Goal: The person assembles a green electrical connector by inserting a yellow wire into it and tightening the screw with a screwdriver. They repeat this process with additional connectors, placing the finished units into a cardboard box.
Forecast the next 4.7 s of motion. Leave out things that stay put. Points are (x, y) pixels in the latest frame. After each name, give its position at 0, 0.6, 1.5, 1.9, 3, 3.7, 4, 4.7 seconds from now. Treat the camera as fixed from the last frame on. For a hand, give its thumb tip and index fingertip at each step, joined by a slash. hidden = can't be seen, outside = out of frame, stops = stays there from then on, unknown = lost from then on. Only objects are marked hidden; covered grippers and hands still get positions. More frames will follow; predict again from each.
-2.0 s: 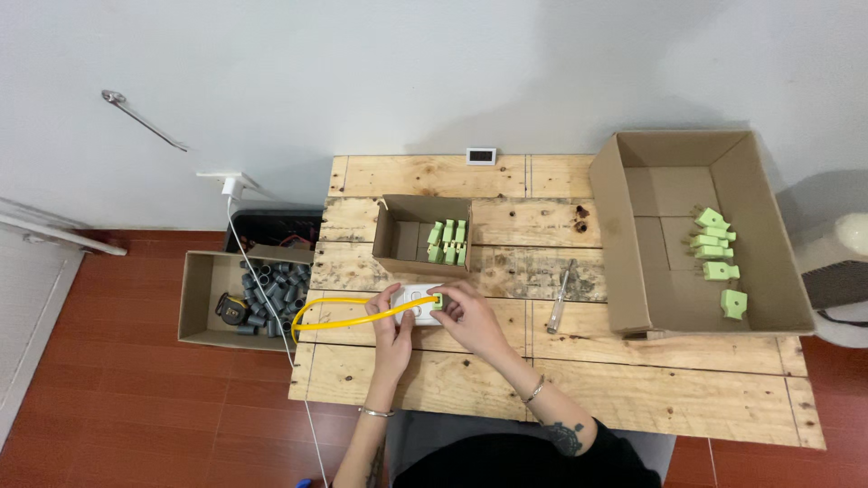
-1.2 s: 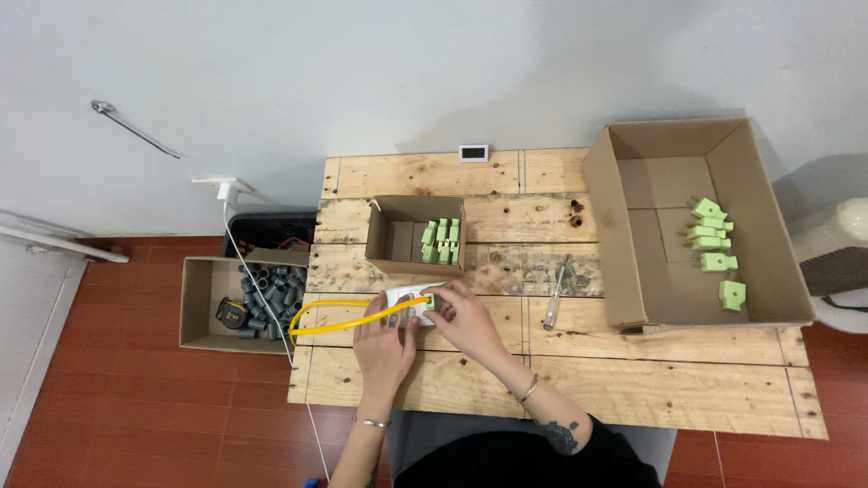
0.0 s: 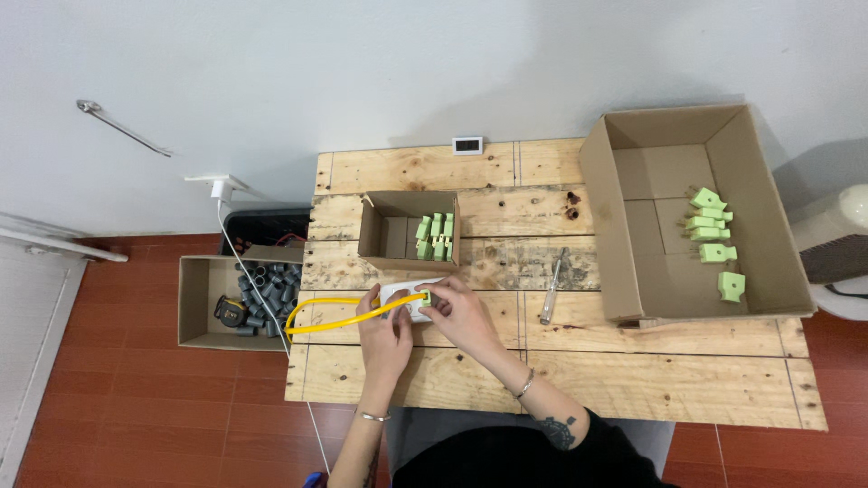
green electrical plug: (426, 298) (423, 298) (423, 298) (425, 299) (426, 300) (421, 329) (478, 333) (520, 317)
yellow cable: (287, 329) (287, 329) (287, 329) (287, 329) (287, 338) (282, 376) (285, 365) (291, 354)
left hand: (405, 310)/(406, 292) (405, 314)/(408, 294) (409, 308)/(405, 292) (421, 314)/(403, 290) (427, 317)/(409, 287) (421, 332)/(406, 288) (451, 386)/(418, 341) (513, 328)/(514, 316)
right hand: (423, 312)/(421, 288) (421, 311)/(417, 288) (422, 312)/(418, 287) (426, 313)/(420, 286) (425, 308)/(421, 292) (419, 336)/(409, 321) (478, 339)/(469, 323) (518, 327)/(509, 298)

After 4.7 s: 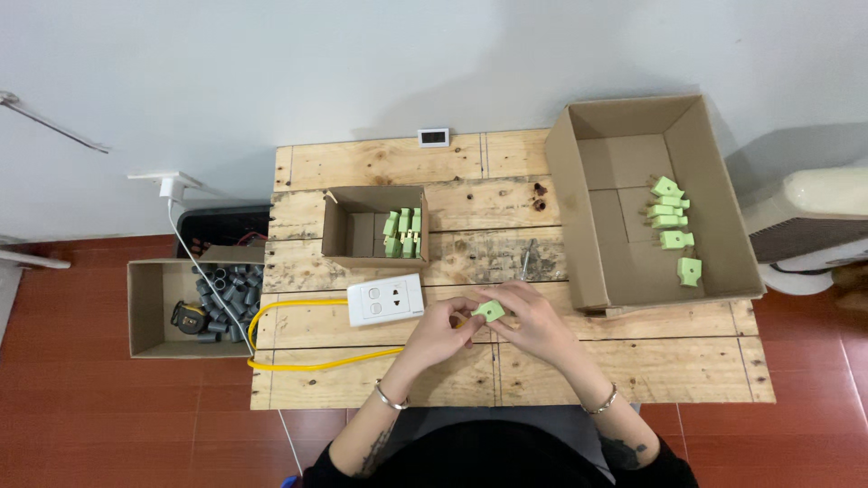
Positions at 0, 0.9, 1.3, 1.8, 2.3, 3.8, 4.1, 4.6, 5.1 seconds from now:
green electrical plug: (490, 310) (470, 294) (472, 294) (473, 295) (479, 298) (483, 303) (479, 304) stops
green plug cover half: (490, 310) (470, 294) (472, 294) (473, 295) (479, 297) (483, 302) (479, 303) stops
clear-handled screwdriver: (525, 268) (523, 305) (524, 317) (511, 318) (499, 311) (498, 304) (494, 304) (486, 295) (484, 296)
left hand: (483, 322)/(484, 310) (466, 304)/(469, 296) (468, 305)/(470, 295) (470, 306)/(472, 297) (475, 306)/(477, 300) (476, 311)/(478, 295) (475, 312)/(478, 293) (470, 306)/(471, 289) (469, 306)/(470, 289)
right hand: (488, 321)/(479, 293) (535, 317)/(534, 305) (532, 323)/(532, 310) (520, 326)/(519, 316) (495, 311)/(506, 299) (489, 304)/(479, 297) (484, 306)/(481, 301) (477, 289)/(468, 286) (469, 291)/(458, 288)

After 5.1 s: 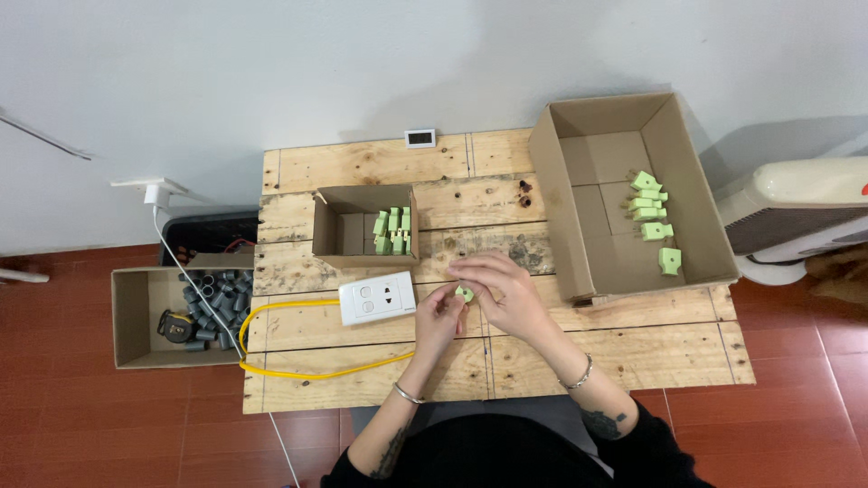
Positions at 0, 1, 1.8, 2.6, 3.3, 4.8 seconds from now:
green electrical plug: (464, 293) (465, 293) (465, 290) (471, 301) (468, 307) (474, 320)
green plug cover half: (464, 293) (465, 293) (465, 290) (471, 301) (468, 307) (474, 320)
clear-handled screwdriver: (475, 281) (477, 280) (513, 265) stops
left hand: (460, 297)/(460, 282) (461, 297)/(462, 281) (459, 296)/(461, 282) (467, 305)/(471, 294) (467, 312)/(464, 302) (469, 322)/(469, 313)
right hand: (460, 277)/(449, 274) (460, 278)/(455, 271) (500, 287)/(492, 286) (479, 308)/(467, 294) (474, 313)/(465, 296) (478, 329)/(474, 313)

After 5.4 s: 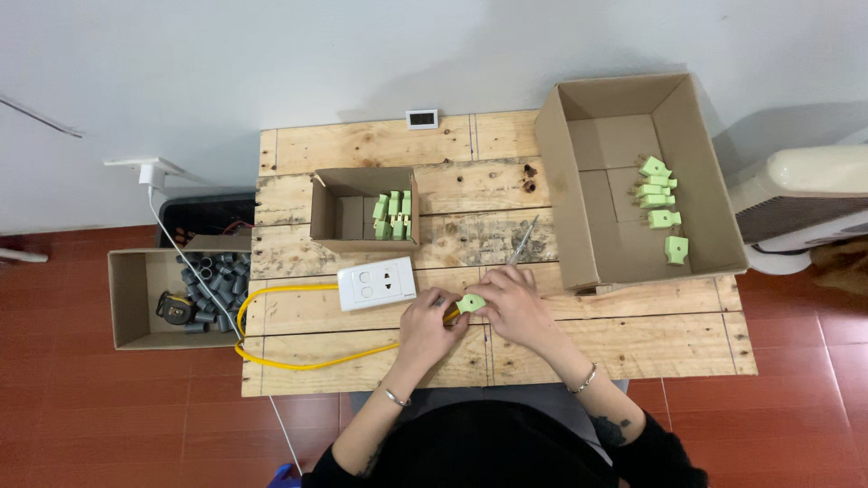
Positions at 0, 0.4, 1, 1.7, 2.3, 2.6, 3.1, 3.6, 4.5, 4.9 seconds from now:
green plug cover half: (471, 302) (493, 309) (494, 327) stops
left hand: (467, 318)/(459, 304) (466, 317)/(461, 305) (466, 316)/(461, 305) (463, 315)/(460, 305) (462, 315)/(460, 305) (464, 317)/(460, 303) (436, 303)/(434, 303) (474, 316)/(466, 298) stops
right hand: (476, 314)/(470, 295) (496, 321)/(492, 299) (482, 297)/(483, 295) (486, 288)/(490, 286) (484, 306)/(485, 305) (494, 300)/(493, 299) (495, 300)/(495, 300) (499, 303)/(496, 302) (493, 293)/(486, 291) (480, 288)/(480, 284)

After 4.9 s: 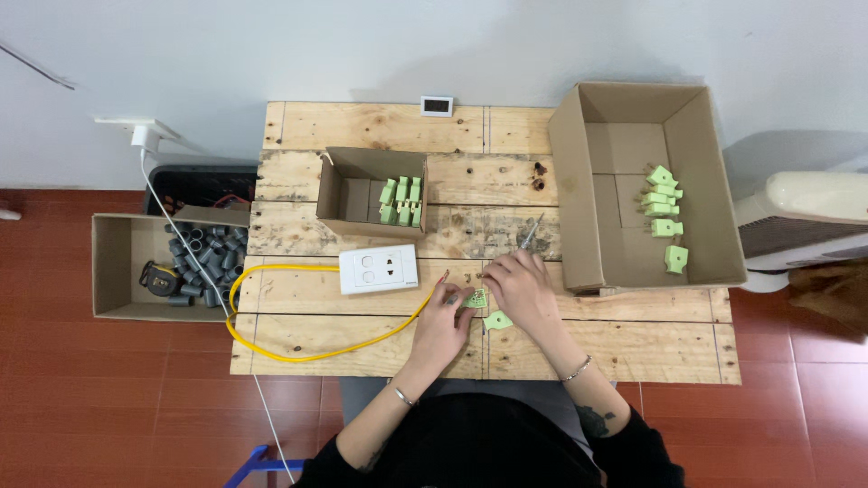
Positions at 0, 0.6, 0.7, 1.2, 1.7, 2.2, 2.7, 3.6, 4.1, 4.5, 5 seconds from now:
green plug cover half: (498, 320) (498, 320) (498, 320) (498, 320) (499, 325) (480, 301) (478, 301) (475, 304) (476, 310) (481, 303) (486, 294)
left hand: (475, 312)/(475, 291) (475, 311)/(474, 291) (476, 311)/(475, 290) (477, 312)/(475, 291) (479, 311)/(479, 292) (471, 316)/(469, 286) (470, 312)/(473, 300) (476, 309)/(472, 300) (477, 318)/(472, 309) (474, 312)/(477, 296) (464, 278)/(462, 279)
right hand: (485, 281)/(486, 277) (496, 293)/(494, 290) (496, 301)/(495, 299) (491, 303)/(491, 304) (499, 335)/(503, 317) (487, 314)/(485, 294) (479, 314)/(479, 294) (482, 312)/(477, 295) (480, 323)/(473, 301) (486, 314)/(482, 299) (498, 300)/(493, 296)

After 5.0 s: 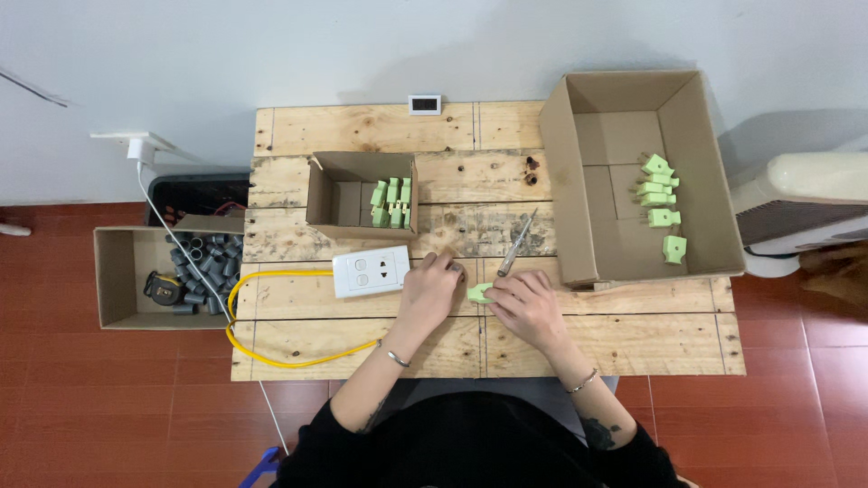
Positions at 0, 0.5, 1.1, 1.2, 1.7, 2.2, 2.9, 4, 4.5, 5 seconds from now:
left hand: (458, 277)/(456, 278) (475, 294)/(473, 291) (474, 298)/(476, 294) (475, 301)/(476, 300) (477, 306)/(474, 300) (477, 308)/(480, 287) (474, 322)/(479, 290) (477, 301)/(472, 277) (475, 302)/(470, 291) (463, 292)/(470, 285)
right hand: (492, 298)/(487, 295) (494, 298)/(487, 300) (495, 300)/(487, 305) (494, 299)/(487, 303) (495, 298)/(487, 303) (493, 301)/(485, 309) (487, 312)/(487, 317) (490, 290)/(485, 294) (484, 293)/(480, 287) (498, 286)/(492, 280)

